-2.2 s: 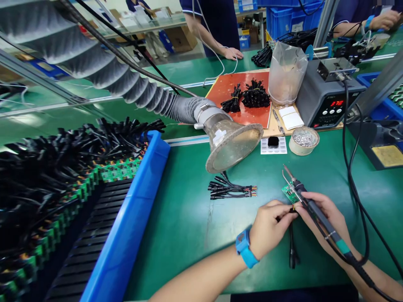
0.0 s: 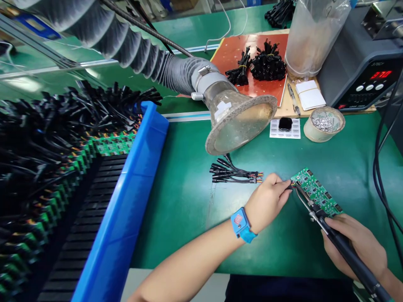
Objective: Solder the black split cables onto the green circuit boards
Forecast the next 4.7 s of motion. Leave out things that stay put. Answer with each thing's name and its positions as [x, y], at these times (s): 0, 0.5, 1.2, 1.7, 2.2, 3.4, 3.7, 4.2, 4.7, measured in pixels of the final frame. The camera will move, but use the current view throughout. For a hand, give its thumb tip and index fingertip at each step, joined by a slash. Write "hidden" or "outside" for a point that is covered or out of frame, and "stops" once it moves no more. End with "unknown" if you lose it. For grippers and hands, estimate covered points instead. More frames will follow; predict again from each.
right hand: [325, 233]/[322, 223] [324, 233]/[322, 223] [325, 231]/[322, 221] [324, 231]/[320, 219] [324, 229]/[321, 218] [322, 229]/[320, 217] [322, 230]/[319, 218] [337, 242]/[339, 231] [337, 243]/[337, 232]

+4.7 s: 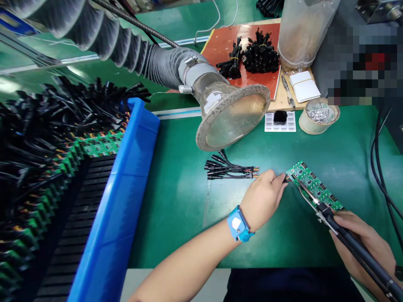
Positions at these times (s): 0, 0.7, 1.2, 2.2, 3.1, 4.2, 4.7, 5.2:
black split cable: [283, 180] [281, 180] [281, 180] [280, 182] [280, 185] [248, 201] [264, 196] [264, 196]
black split cable: hidden hidden hidden hidden hidden hidden [237, 172] [217, 152]
left hand: [286, 185]/[284, 175] [280, 187]/[288, 179] [280, 187]/[288, 178] [287, 186]/[279, 172] [287, 184]/[284, 186] [288, 183]/[285, 186] [243, 176]/[246, 166] [222, 158]/[222, 145]
right hand: [333, 233]/[333, 222] [327, 231]/[325, 216] [325, 232]/[320, 214] [334, 227]/[339, 215] [330, 227]/[330, 214] [332, 228]/[335, 214] [332, 224]/[337, 211] [343, 224]/[351, 206]

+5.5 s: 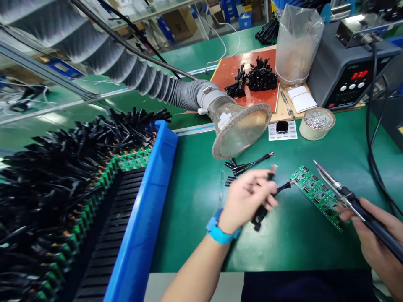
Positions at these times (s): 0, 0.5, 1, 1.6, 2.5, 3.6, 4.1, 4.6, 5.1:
black split cable: [264, 200] [298, 225] [306, 230] [289, 236] [300, 236] [290, 194] stops
left hand: [276, 184]/[272, 176] [314, 215]/[303, 204] [317, 211]/[307, 210] [313, 223]/[312, 225] [318, 224]/[313, 225] [297, 198]/[293, 194] stops
right hand: [349, 220]/[355, 201] [314, 203]/[317, 183] [313, 202]/[323, 188] [317, 214]/[323, 193] [319, 214]/[326, 196] [350, 246]/[348, 228] [340, 250]/[332, 230] [338, 249]/[332, 233] [345, 249]/[339, 233]

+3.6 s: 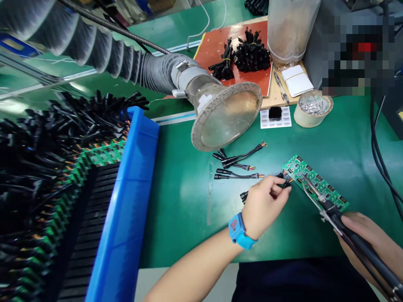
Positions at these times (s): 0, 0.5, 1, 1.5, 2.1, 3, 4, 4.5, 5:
right hand: [342, 236]/[341, 220] [331, 239]/[325, 221] [329, 238]/[324, 223] [336, 238]/[331, 224] [334, 234]/[327, 218] [336, 236]/[327, 219] [330, 231]/[324, 216] [336, 235]/[333, 217] [348, 241]/[346, 227]

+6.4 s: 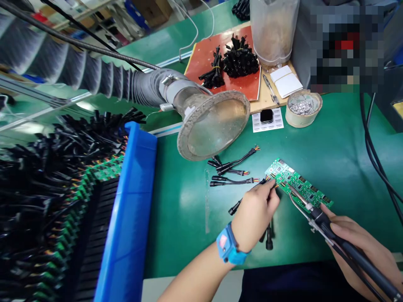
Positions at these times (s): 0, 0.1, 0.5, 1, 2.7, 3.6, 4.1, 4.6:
black split cable: [269, 225] [269, 218] [269, 190] [271, 188] [275, 186] stops
right hand: [335, 242]/[328, 229] [332, 242]/[330, 228] [329, 242]/[326, 228] [330, 239]/[324, 225] [328, 236]/[322, 218] [333, 242]/[327, 223] unknown

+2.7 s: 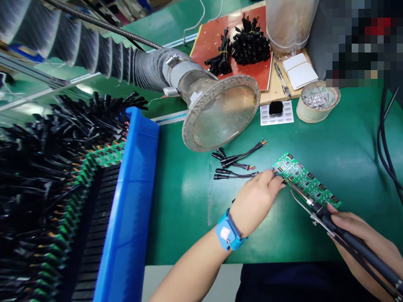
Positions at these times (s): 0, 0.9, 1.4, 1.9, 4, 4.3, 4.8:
black split cable: [281, 183] [281, 181] [280, 180] [280, 180] [240, 207] stops
black split cable: [244, 154] [244, 154] [244, 154] [244, 154] [249, 155] [295, 213] [300, 221]
left hand: [283, 187]/[281, 181] [284, 185]/[279, 182] [282, 183]/[282, 182] [282, 184]/[284, 182] [253, 164]/[255, 157] [306, 211]/[297, 208] [311, 219]/[305, 211]

